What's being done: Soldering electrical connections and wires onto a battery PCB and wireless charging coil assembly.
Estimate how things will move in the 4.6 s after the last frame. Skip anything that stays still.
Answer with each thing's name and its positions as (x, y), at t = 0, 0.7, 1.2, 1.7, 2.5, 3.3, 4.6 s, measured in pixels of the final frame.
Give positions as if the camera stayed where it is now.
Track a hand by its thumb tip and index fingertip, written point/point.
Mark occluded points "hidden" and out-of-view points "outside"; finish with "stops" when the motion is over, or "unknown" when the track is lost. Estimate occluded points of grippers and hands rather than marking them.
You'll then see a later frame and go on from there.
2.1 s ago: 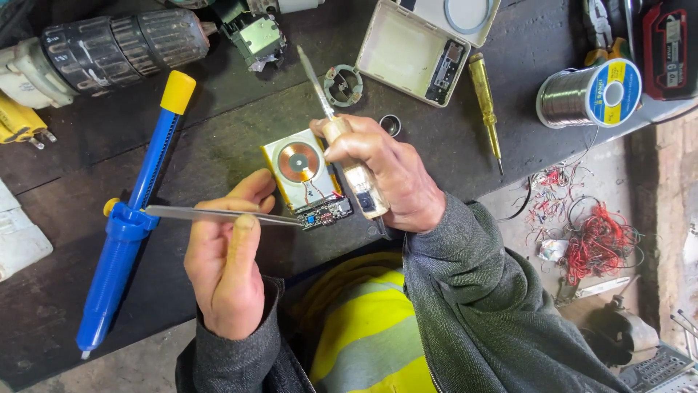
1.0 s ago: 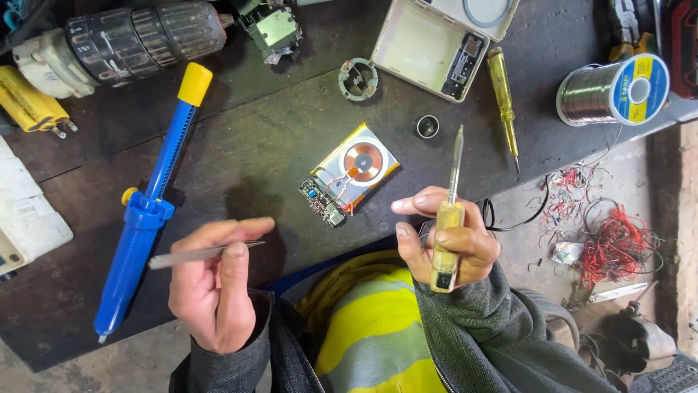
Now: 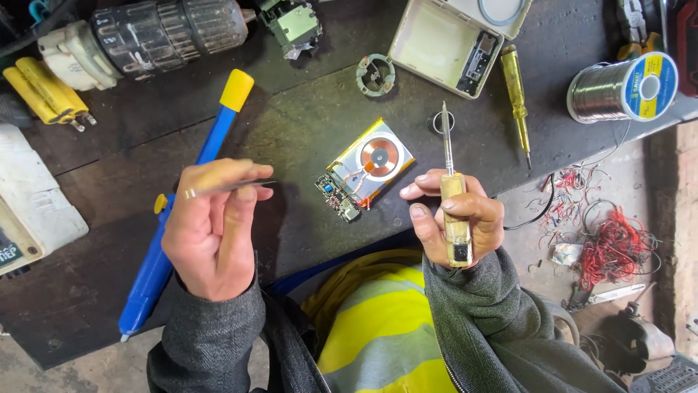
metal tweezers: (229, 187) (262, 144) (265, 144) (265, 149) (260, 158) (264, 150) (267, 149)
soldering iron with cream handle: (453, 184) (448, 182) (448, 181) (445, 181) (429, 205) (411, 211) (412, 226)
left hand: (244, 187)/(251, 170) (264, 146)/(262, 139) (270, 147)/(273, 142) (267, 149)/(270, 147) (260, 158)/(257, 154) (264, 150)/(262, 145) (267, 148)/(267, 146)
right hand: (421, 208)/(453, 206) (419, 205)/(446, 205) (419, 203)/(446, 202) (415, 205)/(445, 202) (385, 225)/(419, 229) (369, 211)/(398, 230) (365, 222)/(398, 248)

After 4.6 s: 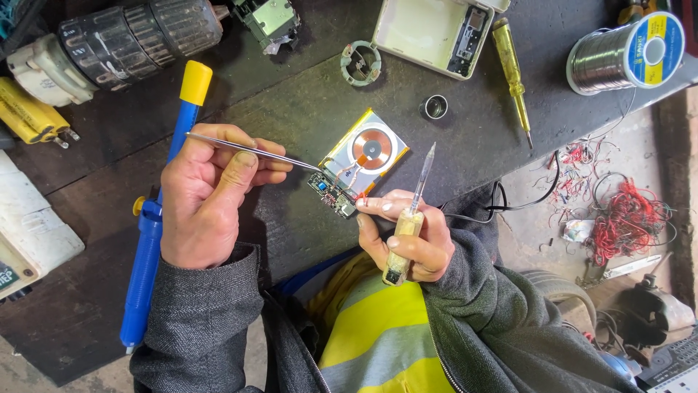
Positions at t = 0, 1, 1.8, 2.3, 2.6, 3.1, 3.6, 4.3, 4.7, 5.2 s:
metal tweezers: (253, 152) (253, 151) (247, 164) (293, 219) (283, 202) (290, 204) (301, 228) (296, 203) (302, 188) (305, 180)
soldering iron with cream handle: (411, 218) (404, 222) (389, 223) (387, 222) stops
left hand: (253, 150)/(253, 149) (253, 152)/(253, 148) (242, 170)/(242, 161) (290, 220)/(298, 216) (283, 199)/(292, 198) (301, 210)/(286, 201) (332, 234)/(328, 224) (320, 203)/(323, 201) (330, 197)/(334, 190) (325, 185)/(335, 186)
right hand: (363, 217)/(397, 242) (357, 221)/(392, 246) (355, 220)/(378, 243) (356, 221)/(377, 243) (356, 219)/(378, 244) (357, 219)/(378, 244) (358, 217)/(373, 243) stops

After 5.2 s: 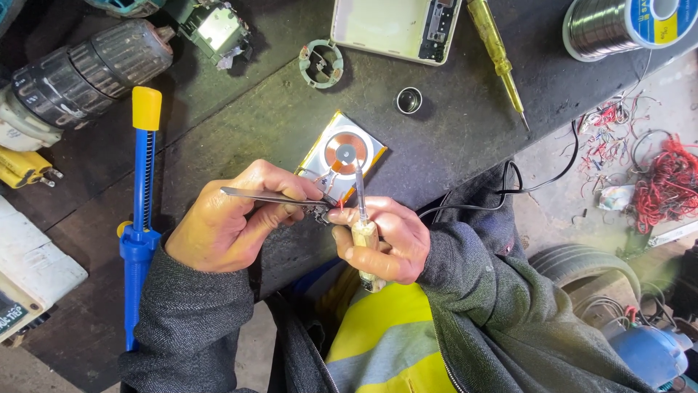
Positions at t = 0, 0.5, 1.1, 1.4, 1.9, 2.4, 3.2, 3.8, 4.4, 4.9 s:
metal tweezers: (273, 198) (267, 201) (262, 202) (263, 204) (263, 209) stops
soldering iron with cream handle: (364, 228) (393, 224) (441, 228) (430, 227) (413, 223) stops
left hand: (294, 201)/(307, 199) (290, 203)/(295, 210) stops
right hand: (340, 224)/(349, 250) (353, 236)/(380, 251) (495, 255)/(446, 222) (449, 246)/(427, 222) (421, 228)/(402, 212) (412, 227)/(395, 212) (406, 230)/(391, 212) stops

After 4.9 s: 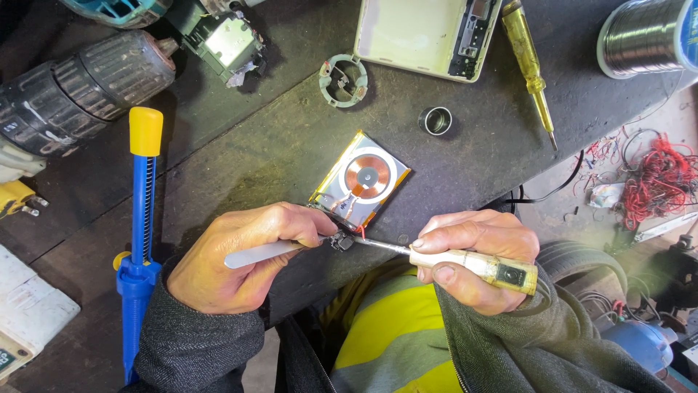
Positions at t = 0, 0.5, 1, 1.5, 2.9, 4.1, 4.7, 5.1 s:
soldering iron with cream handle: (435, 258) (433, 257) (437, 256) (434, 256) (434, 255) (435, 256) (435, 254) (451, 251)
right hand: (436, 268)/(418, 243) (430, 263)/(415, 242) (440, 265)/(419, 243) (434, 265)/(415, 242) (431, 261)/(413, 240) (433, 263)/(414, 241) (432, 260)/(415, 239) (473, 257)/(443, 236)

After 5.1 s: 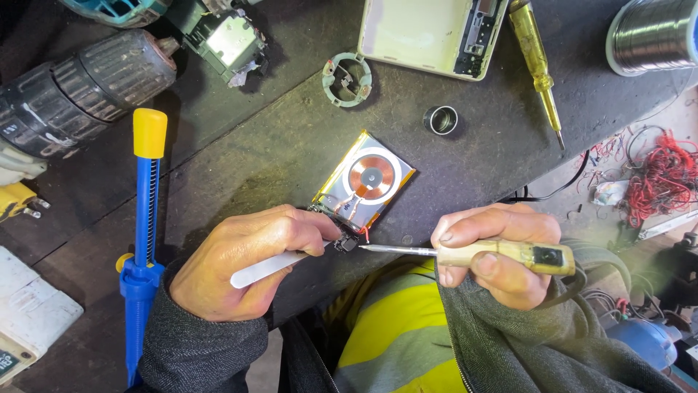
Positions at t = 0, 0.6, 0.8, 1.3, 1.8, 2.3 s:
metal tweezers: (279, 262) (284, 260) (287, 261) (289, 254) (211, 228) (248, 217)
soldering iron with cream handle: (456, 254) (471, 244) (472, 241) (470, 238) (479, 209) (489, 214)
left hand: (301, 243)/(317, 256) (304, 247)/(316, 255) (300, 247)/(317, 256) (313, 254)/(322, 250) (242, 235)/(235, 215) (271, 228)/(240, 217)
right hand: (478, 260)/(447, 238) (509, 258)/(470, 236) (511, 254)/(473, 233) (510, 252)/(474, 229) (538, 252)/(498, 221) (529, 253)/(506, 220)

